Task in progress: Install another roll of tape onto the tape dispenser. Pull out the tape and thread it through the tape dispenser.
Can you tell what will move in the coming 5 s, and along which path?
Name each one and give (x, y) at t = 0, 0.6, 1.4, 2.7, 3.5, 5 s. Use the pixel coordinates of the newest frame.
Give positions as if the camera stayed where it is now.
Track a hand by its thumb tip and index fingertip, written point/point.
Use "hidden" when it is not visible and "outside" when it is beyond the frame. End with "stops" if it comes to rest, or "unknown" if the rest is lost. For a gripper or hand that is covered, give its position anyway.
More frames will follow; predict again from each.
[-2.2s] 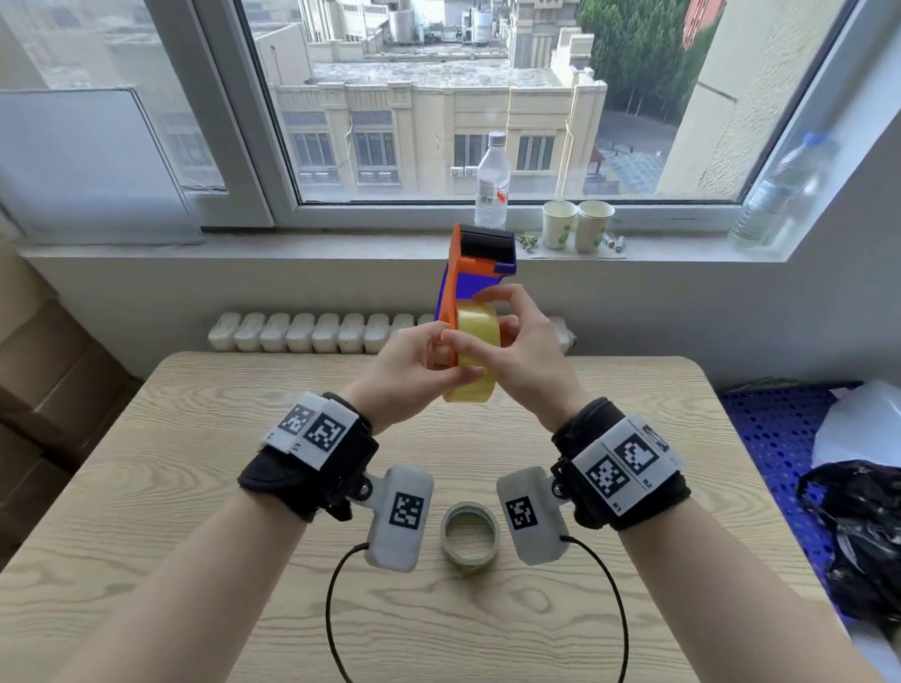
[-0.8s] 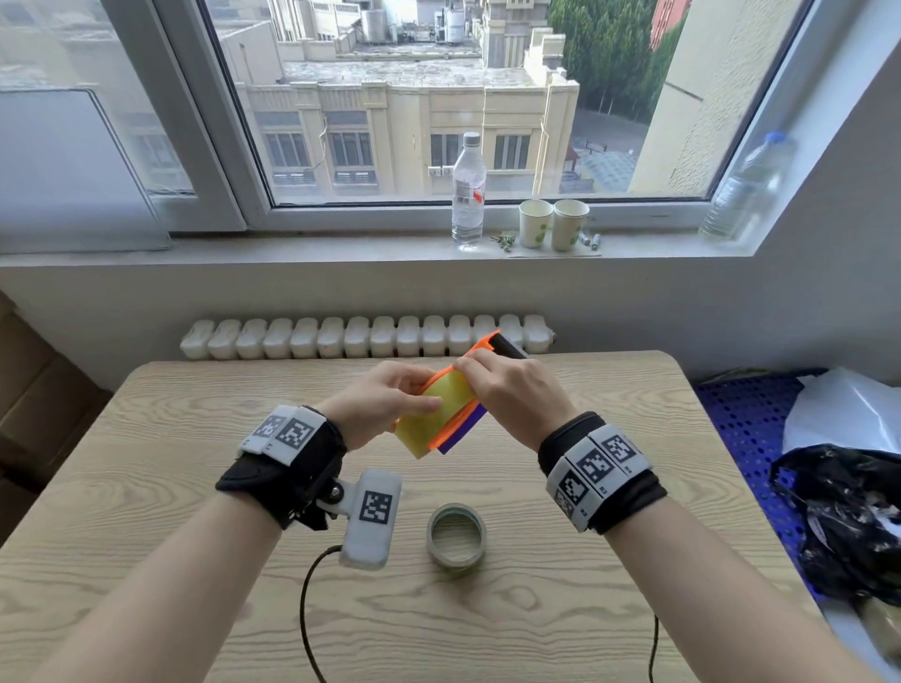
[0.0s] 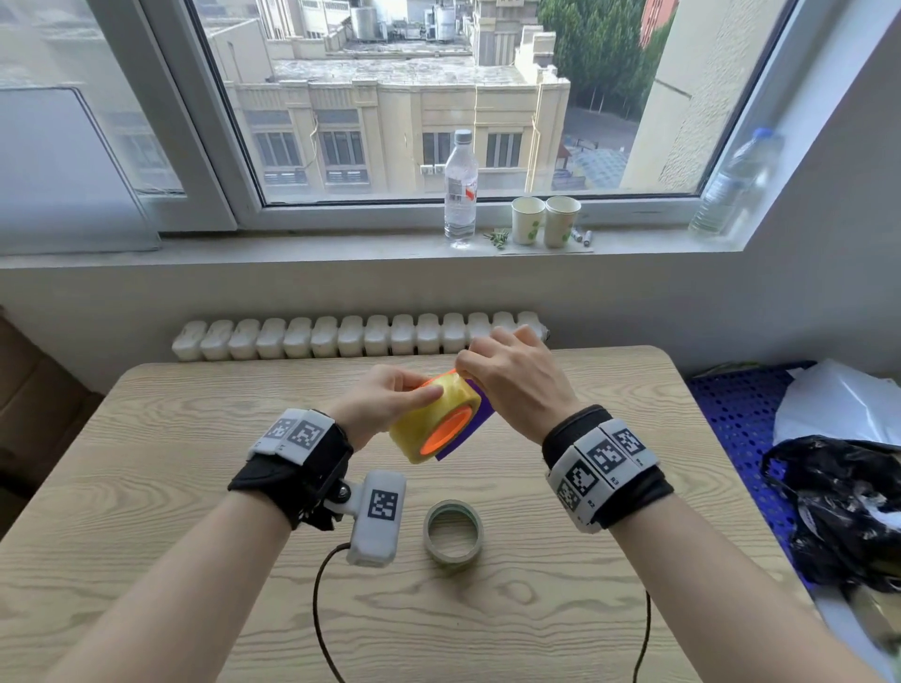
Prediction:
orange and purple tape dispenser: (465, 406) (479, 408) (470, 383) (411, 329) (429, 316) (424, 313)
yellow tape roll: (434, 418) (443, 417) (443, 405) (512, 332) (474, 316) (451, 354)
left hand: (446, 387)/(451, 391) (461, 395)/(463, 400) (460, 404)/(460, 386) (420, 360)/(417, 354) (447, 369)/(446, 342) (433, 327)/(459, 326)
right hand: (469, 373)/(470, 380) (479, 354)/(475, 355) (464, 360)/(473, 341) (491, 340)/(543, 309) (462, 319)/(475, 325) (471, 330)/(448, 363)

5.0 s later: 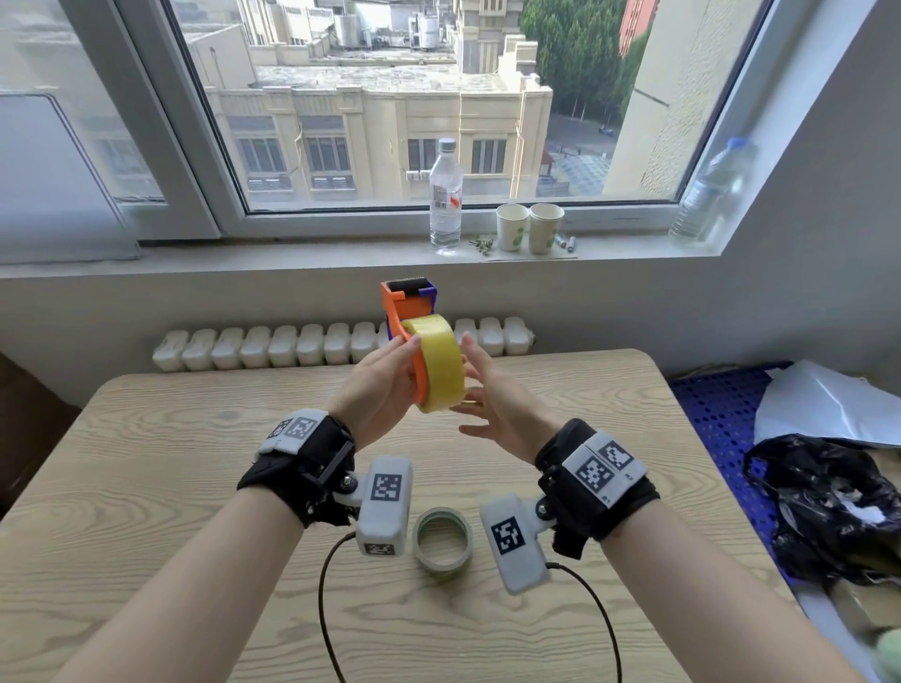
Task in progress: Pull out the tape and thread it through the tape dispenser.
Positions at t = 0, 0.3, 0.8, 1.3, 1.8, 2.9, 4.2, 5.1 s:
orange and purple tape dispenser: (410, 321) (414, 342) (423, 356) (457, 362) (467, 381) (454, 382) (465, 385) (457, 371)
yellow tape roll: (438, 362) (436, 374) (436, 398) (452, 417) (453, 418) (427, 415) (429, 413) (415, 398)
left hand: (419, 336)/(445, 334) (414, 337)/(447, 341) (404, 327)/(468, 360) (476, 417)/(474, 406) (482, 422)/(475, 417) (449, 403)/(445, 410) (457, 398)/(447, 419) (419, 356)/(424, 386)
right hand: (457, 338)/(435, 370) (438, 416)/(444, 346) (432, 397)/(438, 396) (458, 369)/(461, 367) (467, 353)/(469, 354) (484, 313)/(487, 320) (500, 334)/(504, 342) (477, 395)/(469, 360)

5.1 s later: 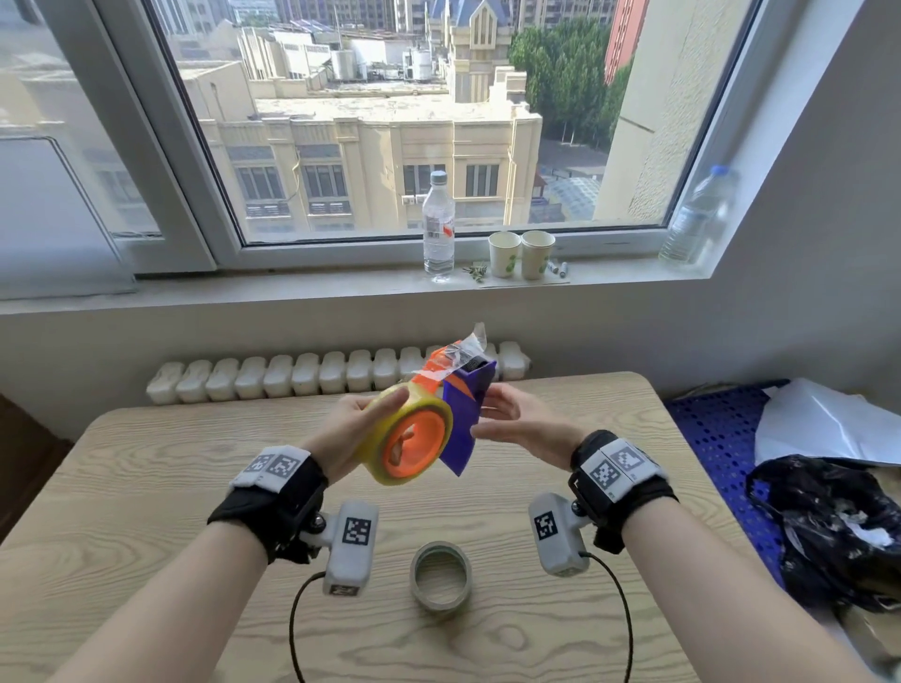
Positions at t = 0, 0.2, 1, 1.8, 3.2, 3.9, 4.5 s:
orange and purple tape dispenser: (450, 406) (455, 429) (461, 395) (435, 404) (415, 423) (413, 416) (409, 420)
yellow tape roll: (408, 435) (408, 452) (425, 407) hidden hidden (366, 471) hidden
left hand: (411, 395)/(417, 421) (411, 398)/(418, 432) (431, 413)/(411, 401) (429, 415)/(428, 424) (419, 419)/(401, 444) (425, 406)/(410, 434) (414, 417)/(401, 440)
right hand: (471, 429)/(464, 392) (463, 455)/(440, 421) (444, 404)/(458, 399) (495, 338)/(482, 366) (475, 364)/(474, 366) (458, 383)/(459, 392) (461, 368)/(456, 369)

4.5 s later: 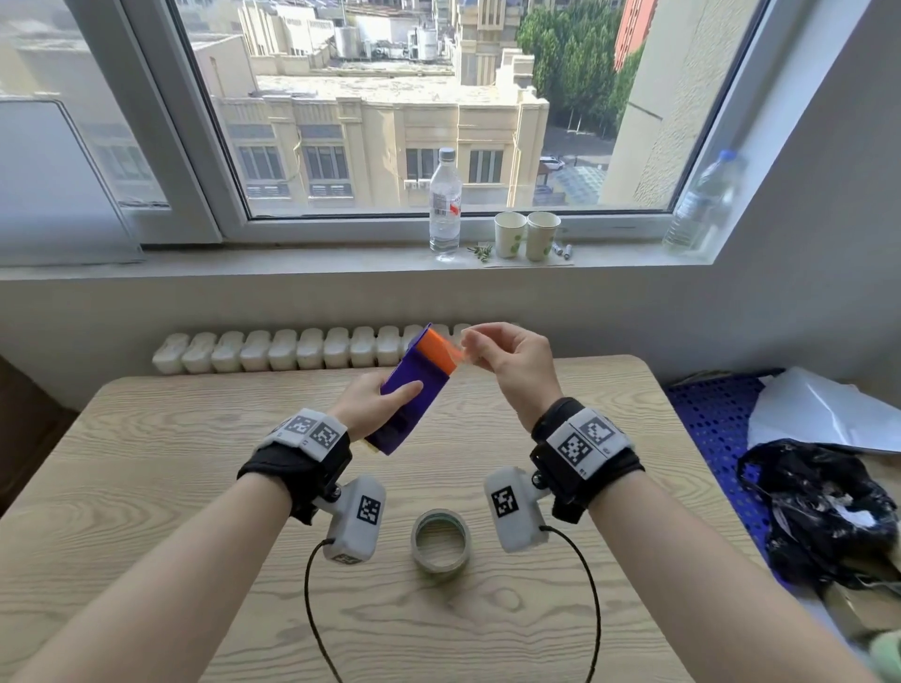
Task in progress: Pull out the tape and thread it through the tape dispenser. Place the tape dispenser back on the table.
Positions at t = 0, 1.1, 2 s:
orange and purple tape dispenser: (415, 386) (398, 474) (407, 476)
left hand: (420, 383)/(408, 404) (394, 498)/(377, 487) (408, 506)/(389, 488)
right hand: (468, 336)/(463, 336) (461, 458)/(454, 463) (459, 543)/(462, 535)

